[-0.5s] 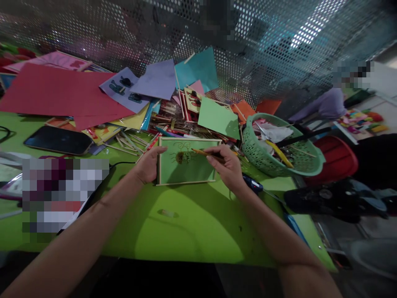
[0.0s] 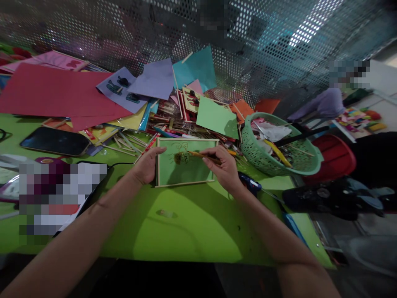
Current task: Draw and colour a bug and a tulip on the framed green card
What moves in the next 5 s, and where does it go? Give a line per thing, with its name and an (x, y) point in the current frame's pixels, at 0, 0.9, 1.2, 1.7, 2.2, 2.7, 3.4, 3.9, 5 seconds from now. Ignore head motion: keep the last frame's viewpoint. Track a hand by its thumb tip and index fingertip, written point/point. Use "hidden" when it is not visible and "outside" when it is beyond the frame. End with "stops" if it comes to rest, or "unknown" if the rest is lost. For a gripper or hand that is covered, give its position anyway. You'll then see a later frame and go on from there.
right hand: (205, 158)/(202, 154) (200, 162)/(197, 159) (200, 162)/(197, 158) (199, 161)/(195, 157) stops

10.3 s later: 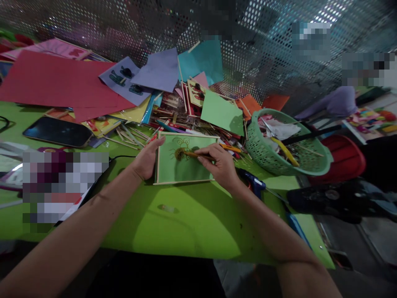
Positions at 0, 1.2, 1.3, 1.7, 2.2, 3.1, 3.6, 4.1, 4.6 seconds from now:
orange colouring pencil: (201, 156) (201, 156) (202, 156) (202, 157) (202, 156) (202, 156) (203, 156) (209, 148) (227, 162)
right hand: (200, 157)/(196, 154) (201, 158)/(196, 155) (201, 158)/(196, 156) (201, 158)/(196, 156) (202, 157)/(197, 155) (203, 157)/(198, 155) (204, 158)/(199, 155) (212, 149)/(207, 144) (231, 166)/(225, 152)

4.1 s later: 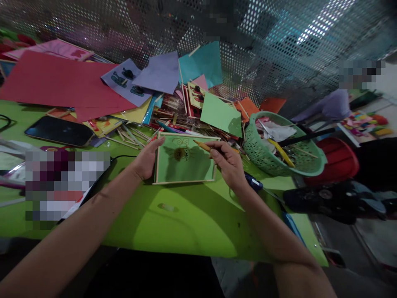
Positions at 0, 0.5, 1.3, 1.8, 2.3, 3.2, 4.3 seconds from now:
framed green card: (186, 159) (187, 164) (177, 159) (165, 149) (142, 116) (132, 115) (174, 176)
orange colouring pencil: (208, 149) (225, 160) (221, 192) (224, 188) stops
left hand: (166, 139)/(178, 143) (167, 142)/(177, 146) (153, 138)/(168, 141) (131, 127)/(153, 124) (84, 120)/(100, 112) (66, 112)/(100, 96) (178, 199)/(183, 180)
right hand: (211, 150)/(206, 144) (229, 166)/(223, 153) (227, 193)/(220, 189) (218, 181)/(211, 176) (229, 166)/(223, 165) unknown

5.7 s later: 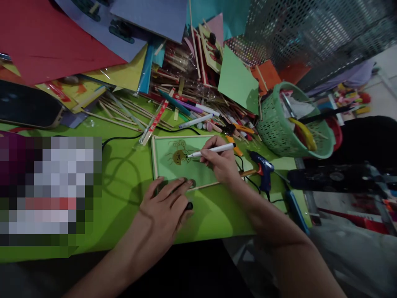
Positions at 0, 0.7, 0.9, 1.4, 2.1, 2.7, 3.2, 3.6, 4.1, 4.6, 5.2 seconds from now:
right hand: (201, 150)/(205, 150) (193, 154)/(199, 154) (192, 154)/(198, 155) (192, 155)/(199, 155) (192, 154)/(199, 155) (193, 154)/(200, 154) (192, 154)/(199, 155) (193, 153)/(200, 154) (195, 153)/(201, 153) (196, 153)/(203, 152) (191, 155)/(198, 156)

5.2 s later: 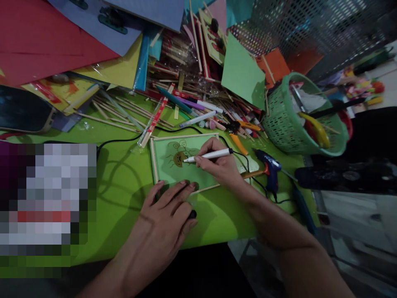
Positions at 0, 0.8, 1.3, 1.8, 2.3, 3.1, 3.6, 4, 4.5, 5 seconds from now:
right hand: (193, 158)/(201, 157) (194, 158)/(201, 157) (195, 157)/(203, 157) (196, 157)/(205, 156) (198, 156)/(206, 156) (201, 151)/(207, 150) (196, 150)/(203, 149) (193, 153)/(201, 151) stops

